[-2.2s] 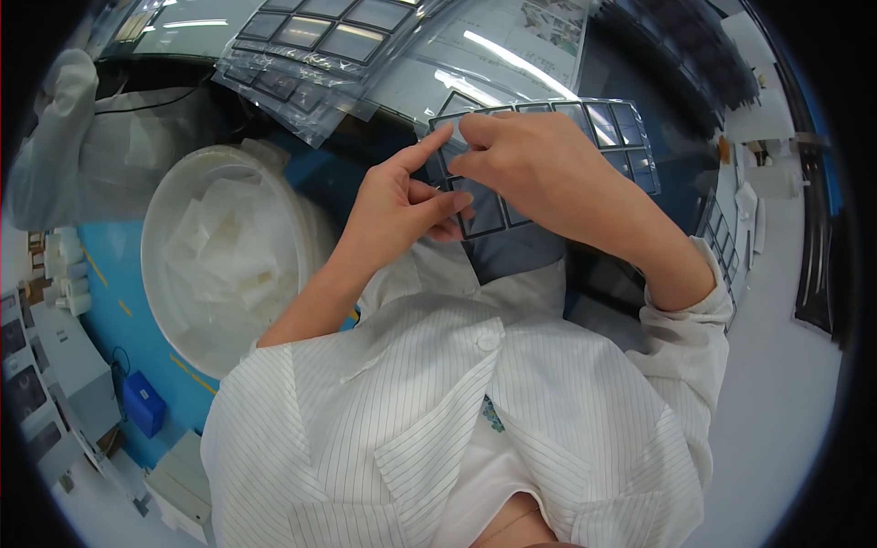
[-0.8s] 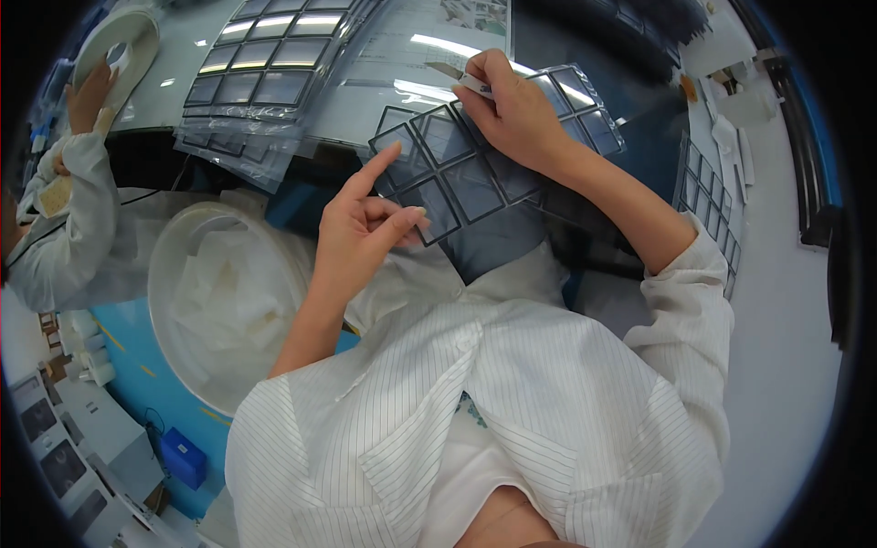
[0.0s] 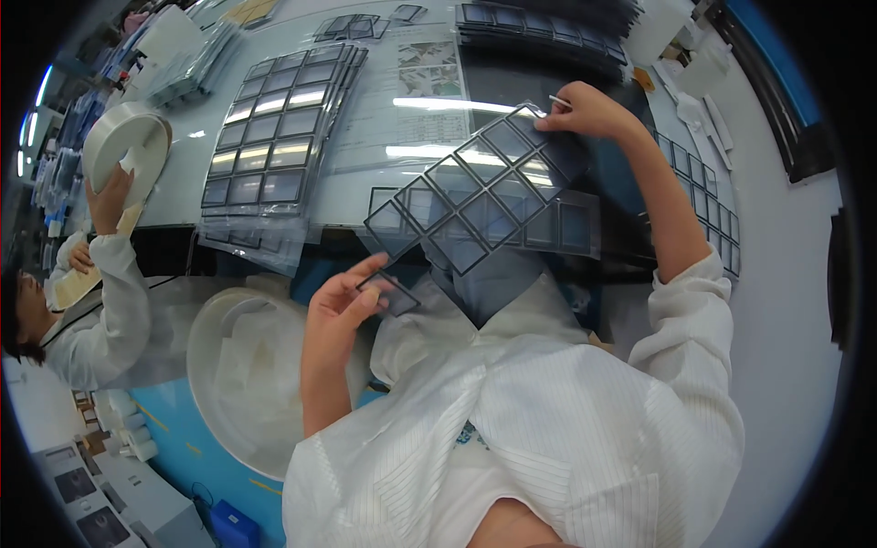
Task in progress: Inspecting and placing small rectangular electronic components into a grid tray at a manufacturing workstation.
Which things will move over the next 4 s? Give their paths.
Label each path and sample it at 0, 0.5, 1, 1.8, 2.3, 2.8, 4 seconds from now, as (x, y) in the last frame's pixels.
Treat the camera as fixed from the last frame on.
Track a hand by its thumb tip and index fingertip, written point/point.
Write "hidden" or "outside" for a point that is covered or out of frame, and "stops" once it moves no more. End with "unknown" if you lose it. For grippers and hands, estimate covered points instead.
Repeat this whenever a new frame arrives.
small craft knife with white taped handle: (559, 101) (566, 84) (568, 88) hidden hidden hidden hidden
two-row clear sheet of black frames: (473, 189) (491, 182) (518, 163) (530, 149) outside outside hidden
single black-framed clear piece: (389, 296) (401, 238) (476, 122) (433, 42) (489, 57) (521, 72) (508, 142)
left hand: (374, 293)/(373, 291) (386, 238)/(384, 232) (462, 127)/(454, 133) (417, 36)/(425, 38) (479, 48)/(479, 54) (514, 67)/(507, 66) (497, 167)/(494, 184)
right hand: (539, 128)/(568, 126) (562, 98)/(576, 90) (538, 118)/(553, 117) (519, 126)/(541, 130) outside outside (520, 106)/(539, 132)

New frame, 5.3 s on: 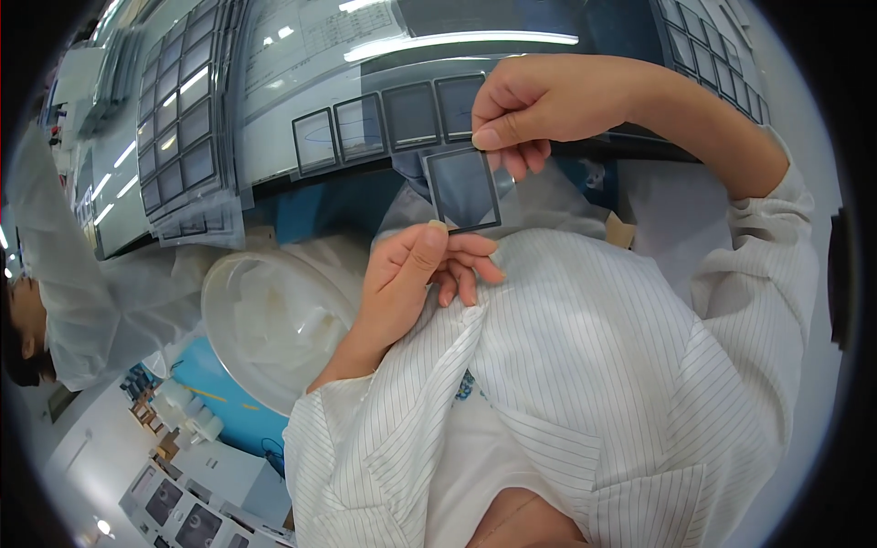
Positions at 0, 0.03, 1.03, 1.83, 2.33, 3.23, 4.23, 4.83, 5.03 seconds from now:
small craft knife with white taped handle: hidden hidden hidden outside outside (550, 11) (504, 42) (539, 180) (516, 202)
single black-framed clear piece: (462, 189) (463, 188) outside hidden hidden hidden hidden hidden hidden
long single-row strip of black frames: (436, 112) (436, 112) (436, 112) (436, 112) (436, 112) (435, 112) (381, 103) (434, 91) (435, 87)
left hand: (432, 227)/(487, 246) (433, 225)/(486, 245) (292, 94)/(309, 105) (257, 140)/(273, 134) (291, 177)/(306, 186) (397, 145)/(441, 161) (349, 153)/(410, 145) (292, 183)/(337, 180) (305, 177)/(353, 179)
right hand: (476, 141)/(504, 163) (476, 140)/(505, 163) outside outside outside (558, 16)/(547, 18) (481, 61)/(492, 48) (536, 196)/(527, 185) (505, 220)/(511, 209)

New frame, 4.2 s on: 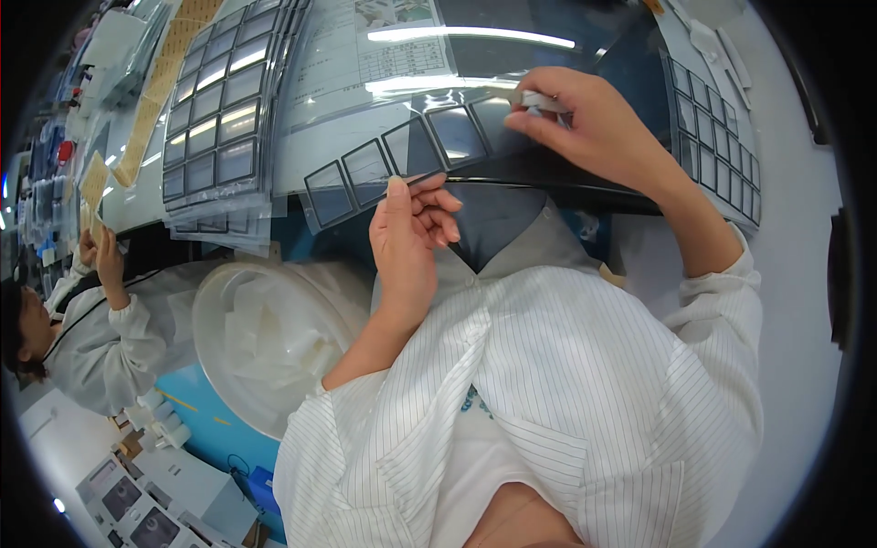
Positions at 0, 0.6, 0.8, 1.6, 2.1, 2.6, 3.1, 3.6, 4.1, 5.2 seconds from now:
small craft knife with white taped handle: (537, 101) (551, 229) (528, 246) (595, 182) hidden hidden hidden hidden (630, 105) (630, 105)
long single-row strip of black frames: (430, 141) (469, 137) (473, 134) (543, 156) (546, 160) (547, 157) (550, 128) stops
short clear strip of two black frames: hidden hidden hidden (526, 244) (532, 248) (533, 247) (525, 248) (572, 40) hidden hidden
left hand: (390, 182)/(445, 184) (322, 201)/(364, 206) (340, 197)/(383, 207) (506, 217)/(499, 151) (515, 221)/(516, 160) (516, 220)/(520, 161) (507, 218)/(514, 155) (513, 16)/outside outside/(490, 15) (542, 232)/(535, 254)
right hand: (521, 118)/(531, 107) (551, 242)/(544, 231) (521, 261)/(526, 252) (590, 213)/(578, 210) (563, 215)/(550, 195) (554, 214)/(536, 195) (656, 203)/(645, 186) (594, 41)/(580, 49) unknown

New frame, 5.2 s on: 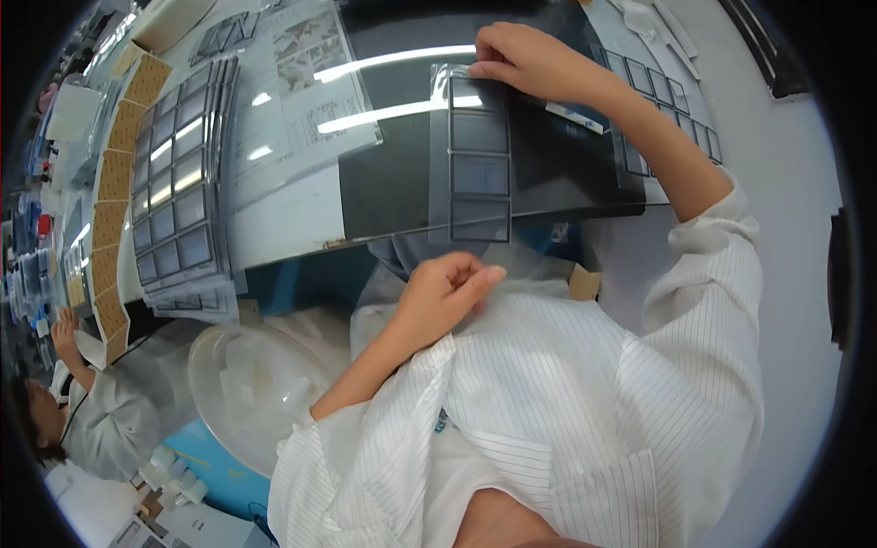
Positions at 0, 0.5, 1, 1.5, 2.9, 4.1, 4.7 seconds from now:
long single-row strip of black frames: (478, 155) (418, 182) (413, 207) (439, 221) (449, 222) stops
left hand: (489, 260)/(487, 281) (372, 251)/(385, 259) (308, 233)/(323, 258) (332, 231)/(344, 256) (342, 233)/(356, 258) (344, 231)/(364, 259) (358, 233)/(370, 264)
right hand: (476, 63)/(490, 58) (492, 100)/(499, 91) (501, 138)/(517, 169) (533, 161)/(553, 203) (540, 159)/(563, 200) stops

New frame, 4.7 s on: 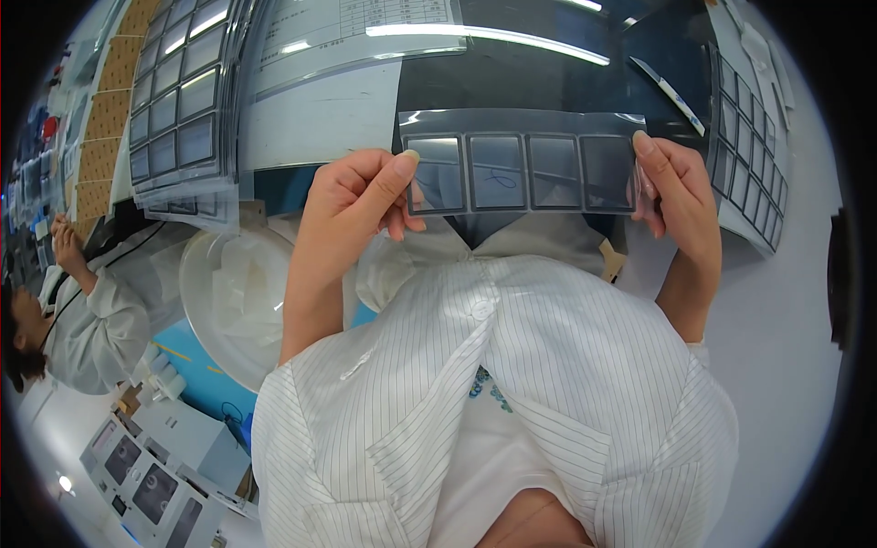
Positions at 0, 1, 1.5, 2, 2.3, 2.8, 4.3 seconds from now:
small craft knife with white taped handle: (670, 95) (670, 95) (670, 95) (670, 95) (670, 95) hidden (649, 52)
long single-row strip of black frames: (526, 171) (525, 171) (520, 156) (558, 85) hidden hidden hidden
left hand: (407, 156)/(413, 196) (383, 153)/(390, 193) (381, 154)/(389, 188) (412, 130)/(409, 152) (420, 38)/(408, 62) (439, 44)/(418, 62) (237, 88)/(215, 91)
right hand: (645, 137)/(652, 192) (637, 137)/(648, 198) (636, 135)/(641, 190) (664, 89)/(655, 96) unknown

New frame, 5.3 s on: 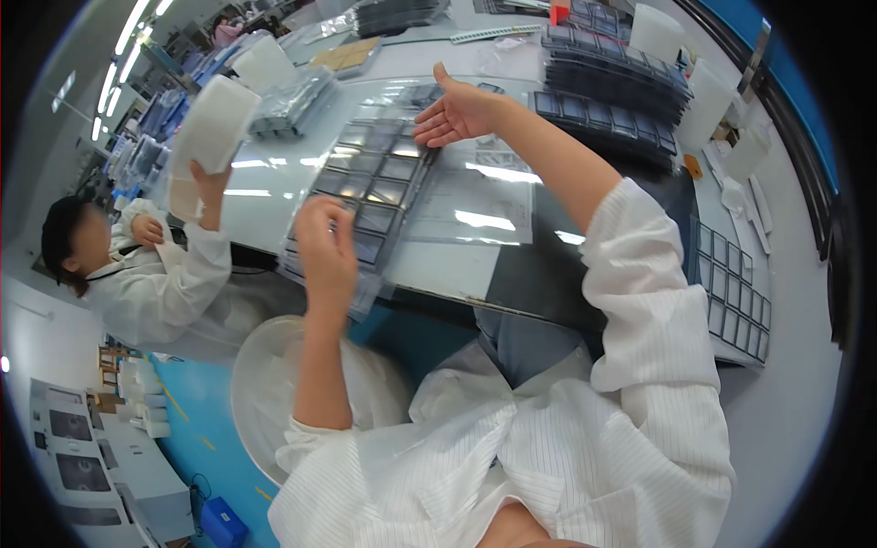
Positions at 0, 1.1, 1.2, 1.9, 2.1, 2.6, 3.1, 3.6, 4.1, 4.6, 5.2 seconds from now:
large three-by-six sheet of black frames: (373, 171) (580, 300) (582, 299) (622, 326) (624, 330) (623, 335) (626, 333) (627, 333) (624, 333) (582, 318) (574, 319)
left hand: (348, 214)/(341, 217) (496, 283)/(493, 282) (500, 283)/(496, 283) (546, 321)/(540, 327) (545, 325)/(541, 331) (545, 331)/(540, 336) (536, 333)/(533, 338) (538, 331)/(533, 336) (533, 330)/(531, 335) (476, 285)/(470, 294) (464, 288)/(458, 296)
right hand: (432, 70)/(420, 125) (687, 261)/(682, 289) (689, 263)/(684, 291) (740, 290)/(736, 322) (741, 295)/(736, 325) (740, 298)/(733, 327) (736, 300)/(728, 332) (733, 297)/(725, 332) (730, 295)/(721, 324) (688, 291)/(672, 313) (676, 296)/(675, 333)

